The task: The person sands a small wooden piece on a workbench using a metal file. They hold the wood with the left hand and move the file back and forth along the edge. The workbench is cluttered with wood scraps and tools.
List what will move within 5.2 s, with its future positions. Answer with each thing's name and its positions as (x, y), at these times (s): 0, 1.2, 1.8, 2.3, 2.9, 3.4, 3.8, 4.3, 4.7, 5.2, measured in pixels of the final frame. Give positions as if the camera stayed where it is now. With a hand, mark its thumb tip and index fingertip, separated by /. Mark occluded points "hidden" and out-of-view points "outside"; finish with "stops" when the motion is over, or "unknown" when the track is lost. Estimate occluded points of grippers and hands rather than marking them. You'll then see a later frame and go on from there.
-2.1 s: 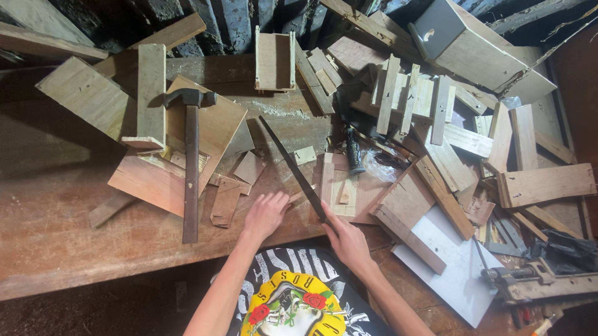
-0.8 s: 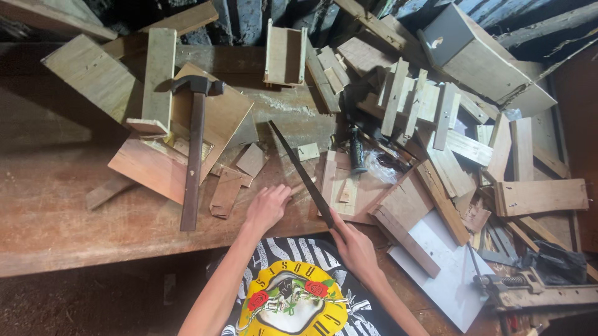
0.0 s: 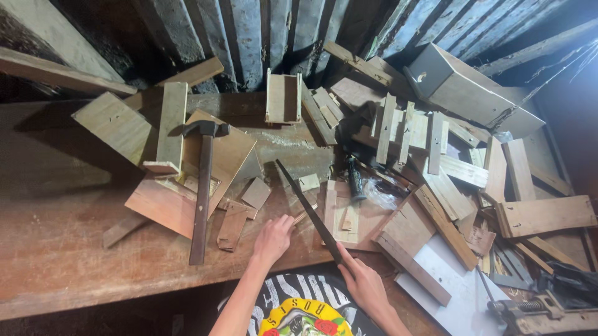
hand saw with dark blade and wooden handle: (316, 221) (314, 218) (300, 194) stops
right hand: (338, 267)/(336, 240) (341, 264)/(338, 236) (325, 242)/(324, 216) (318, 237)/(318, 212) (320, 245)/(319, 218) (317, 241)/(317, 213) stops

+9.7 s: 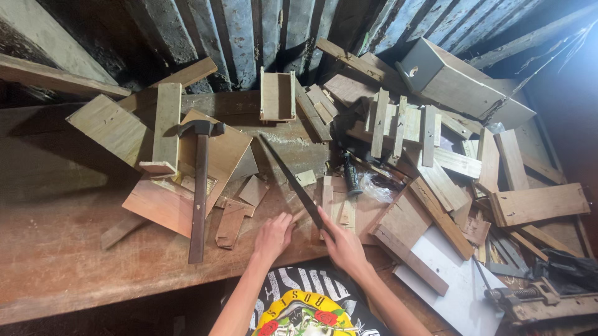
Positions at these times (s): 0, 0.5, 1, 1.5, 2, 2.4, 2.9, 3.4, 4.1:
hand saw with dark blade and wooden handle: (298, 189) (306, 204) (308, 204) (307, 199) (309, 201) (309, 200) (302, 190) (304, 189) (310, 204)
right hand: (323, 234)/(321, 207) (329, 248)/(326, 220) (330, 246)/(327, 218) (328, 242)/(326, 215) (328, 241)/(326, 213) (329, 240)/(327, 213) (324, 232)/(323, 205) (327, 231)/(324, 204) (333, 246)/(330, 218)

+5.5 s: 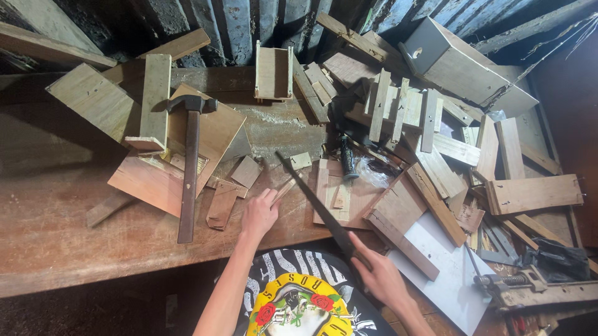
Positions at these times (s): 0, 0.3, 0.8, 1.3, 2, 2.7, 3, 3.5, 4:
hand saw with dark blade and wooden handle: (324, 214) (337, 171) (323, 163) (283, 163) (274, 165) (275, 163) (274, 164) (280, 172) (275, 163)
small thin wooden piece: (279, 194) (281, 197) (280, 189) (270, 201) (262, 206) stops
right hand: (354, 263)/(354, 231) (361, 239)/(374, 207) (347, 226)/(355, 197) (302, 205)/(305, 176) (293, 209)/(294, 181) (295, 211)/(295, 183) (298, 214)/(298, 187) (294, 210)/(295, 183) (292, 204)/(293, 177)

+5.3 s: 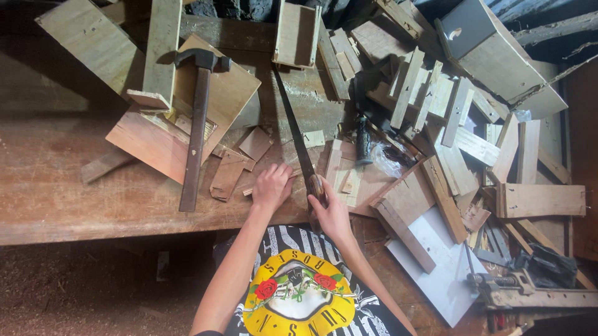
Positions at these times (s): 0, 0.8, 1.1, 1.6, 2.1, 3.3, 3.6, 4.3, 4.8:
hand saw with dark blade and wooden handle: (299, 142) (302, 155) (301, 157) (301, 163) (302, 161) (312, 159) (290, 154) (296, 168) (292, 162)
small thin wooden piece: (275, 181) (277, 183) (277, 188) (278, 190) (279, 188) (274, 198) (271, 192) stops
left hand: (291, 181)/(290, 172) (287, 187)/(290, 177) (289, 188)/(290, 179) (288, 191)/(289, 183) (290, 193)/(290, 184) (287, 200)/(284, 192) (286, 193)/(283, 188) stops
right hand: (310, 199)/(320, 178) (314, 215)/(322, 203) (313, 218)/(320, 208) (316, 222)/(324, 207) (318, 226)/(325, 211) (310, 221)/(320, 209) (300, 216)/(309, 201) (300, 224)/(309, 210) (301, 221)/(308, 209)

